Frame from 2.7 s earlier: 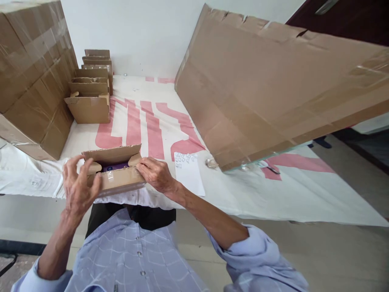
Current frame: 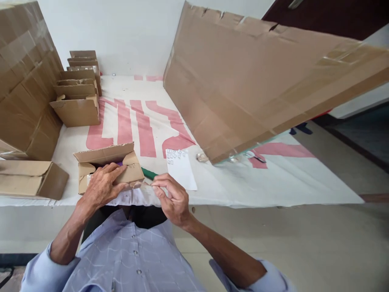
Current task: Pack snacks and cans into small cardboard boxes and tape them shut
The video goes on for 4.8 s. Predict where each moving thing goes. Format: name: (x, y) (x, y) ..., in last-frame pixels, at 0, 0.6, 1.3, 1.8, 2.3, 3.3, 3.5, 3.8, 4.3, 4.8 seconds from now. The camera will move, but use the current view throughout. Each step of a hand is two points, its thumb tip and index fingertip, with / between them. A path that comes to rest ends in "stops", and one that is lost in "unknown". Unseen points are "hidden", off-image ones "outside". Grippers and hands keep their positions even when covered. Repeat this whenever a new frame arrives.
small open cardboard box: (108, 169) (100, 167) (99, 166) (100, 164) (103, 161) (107, 164) (109, 165) (107, 169) stops
crumpled wad of used tape: (202, 157) (202, 157) (202, 157) hidden hidden hidden (222, 150) (207, 170) (174, 165) (196, 177)
torn brown tape scrap: (146, 187) (172, 164) hidden hidden hidden hidden hidden hidden (193, 171) hidden
left hand: (124, 182)/(126, 168) (124, 179)/(124, 165) (123, 176)/(123, 163) (126, 177)/(124, 162) (119, 174)/(118, 159) unknown
right hand: (155, 185)/(151, 189) (182, 157)/(181, 163) (209, 151)/(210, 149) (194, 146)/(193, 145) (194, 140)/(194, 138) (212, 142)/(207, 144) (226, 149)/(205, 152) (208, 176)/(185, 174) (203, 169)/(178, 168) (207, 178)/(174, 176)

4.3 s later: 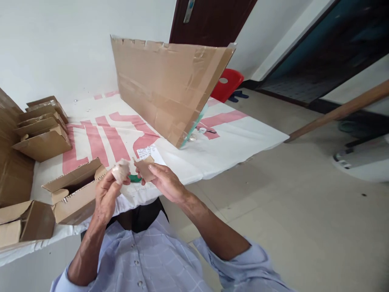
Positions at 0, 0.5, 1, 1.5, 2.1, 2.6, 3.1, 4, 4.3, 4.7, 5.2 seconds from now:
small open cardboard box: (78, 193) (78, 193) (78, 193) (78, 193) (78, 193) (78, 193) (81, 200) (88, 202) (92, 205) (79, 208) (79, 208)
purple snack pack: hidden hidden hidden hidden hidden (87, 193) (87, 193) (97, 200) (86, 196) (76, 182) (60, 149)
crumpled wad of used tape: (121, 170) (139, 173) (146, 173) (154, 168) (173, 148) (167, 155) stops
left hand: (122, 176)/(128, 178) (136, 179)/(136, 177) (141, 179)/(144, 171) (153, 169)/(150, 168) (68, 196)/(70, 190) (50, 223)/(50, 215) (59, 205)/(69, 196) (79, 221)/(66, 198) (80, 223)/(65, 199) (57, 200)/(54, 174) (42, 158)/(56, 160)
right hand: (147, 165)/(136, 170) (148, 171)/(132, 178) (148, 175)/(140, 176) (150, 174)/(143, 163) (170, 147)/(168, 150) (166, 153)/(165, 153) (94, 209)/(93, 199) (99, 195)/(99, 199) (86, 187)/(88, 191) (59, 166)/(71, 169) (70, 146)/(73, 147)

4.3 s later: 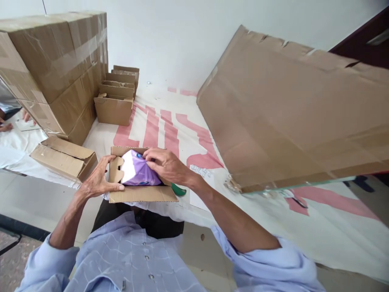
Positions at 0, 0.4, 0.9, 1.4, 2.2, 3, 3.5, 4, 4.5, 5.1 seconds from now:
small open cardboard box: (140, 180) (140, 178) (140, 178) (140, 178) (141, 172) (114, 137) (111, 127) (121, 112) stops
purple snack pack: (139, 169) (151, 153) (138, 112) (137, 132) (120, 120) hidden hidden hidden hidden hidden
small taped cardboard box: (64, 159) (64, 159) (64, 159) (64, 159) (64, 159) (64, 159) (64, 159) (64, 159) (69, 165) (136, 167)
left hand: (125, 188)/(117, 158) (142, 161)/(138, 134) (129, 112)/(129, 120) unknown
right hand: (147, 162)/(146, 167) (160, 130)/(153, 138) (156, 114)/(151, 116) (146, 132)/(142, 135) (155, 161)/(153, 161) (132, 128)/(138, 135) (144, 143)/(142, 137) (175, 178)/(172, 172) (179, 197)/(178, 192) (174, 192)/(173, 187)

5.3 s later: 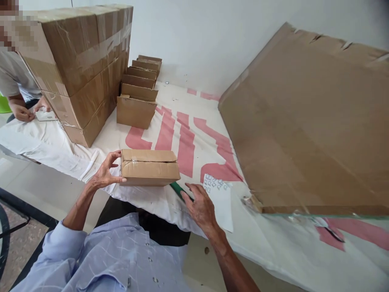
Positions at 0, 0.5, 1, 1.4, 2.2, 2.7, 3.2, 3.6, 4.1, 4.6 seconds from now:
small taped cardboard box: (150, 167) (149, 168) (147, 169) (148, 170) (149, 170) (148, 171) (149, 169) (145, 164) (142, 151) (142, 151)
strip of clear tape: hidden hidden hidden hidden hidden hidden (145, 144) (170, 148) (204, 184) (238, 192)
left hand: (127, 182)/(121, 159) (129, 186)/(126, 162) (129, 187)/(128, 159) (129, 189)/(129, 159) (130, 188)/(132, 167) (130, 187)/(132, 164) (128, 184)/(131, 165) (121, 170)/(127, 147) (213, 193)/(200, 185) (253, 191)/(234, 187)
right hand: (183, 191)/(182, 185) (172, 168)/(169, 165) (140, 170)/(136, 168) (145, 162)/(139, 163) (147, 165)/(137, 167) (140, 160)/(138, 159) (142, 139)/(145, 142) (172, 147)/(170, 154) (203, 192)/(204, 194) (237, 202)/(219, 194)

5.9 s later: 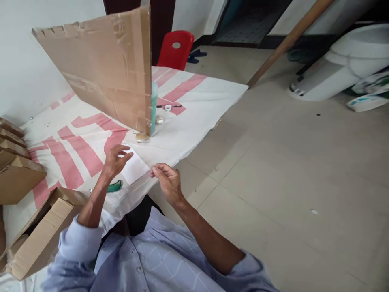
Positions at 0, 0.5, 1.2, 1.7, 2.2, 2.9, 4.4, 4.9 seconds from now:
crumpled wad of used tape: (142, 137) (140, 135) (133, 168) (110, 198) (93, 209) (101, 224) (93, 252) (91, 252)
left hand: (132, 154)/(131, 151) (141, 141)/(145, 136) (128, 184)/(131, 162) (103, 217)/(98, 196) (93, 229)/(75, 209) (89, 247)/(87, 220) (76, 289)/(68, 258) (79, 285)/(71, 273)
right hand: (151, 167)/(151, 172) (165, 168)/(163, 173) (147, 179)/(146, 182) (115, 211)/(117, 212) (97, 223)/(100, 225) (96, 227)/(103, 227) (90, 252)/(77, 274) (86, 258)/(81, 268)

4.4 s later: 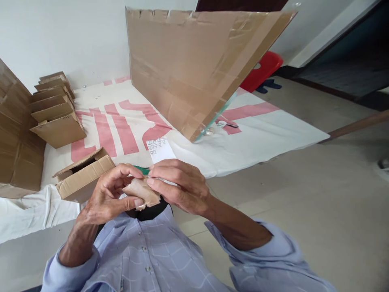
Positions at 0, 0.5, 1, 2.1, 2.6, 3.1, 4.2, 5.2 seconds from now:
crumpled wad of used tape: (142, 193) (143, 192) (145, 194) (144, 200) (142, 202) (139, 194) (131, 181) (131, 181)
left hand: (145, 203)/(142, 180) (148, 201)/(150, 189) (148, 203)/(151, 192) (146, 196)/(144, 199) (143, 193)/(142, 197) (143, 190)/(131, 178) (135, 186)/(128, 174) (140, 187)/(134, 186)
right hand: (151, 188)/(145, 195) (153, 189)/(146, 194) (155, 189)/(149, 191) (152, 191)/(146, 193) (149, 188)/(144, 189) (144, 184)/(145, 187) (141, 186)/(147, 187) (131, 175)/(139, 180)

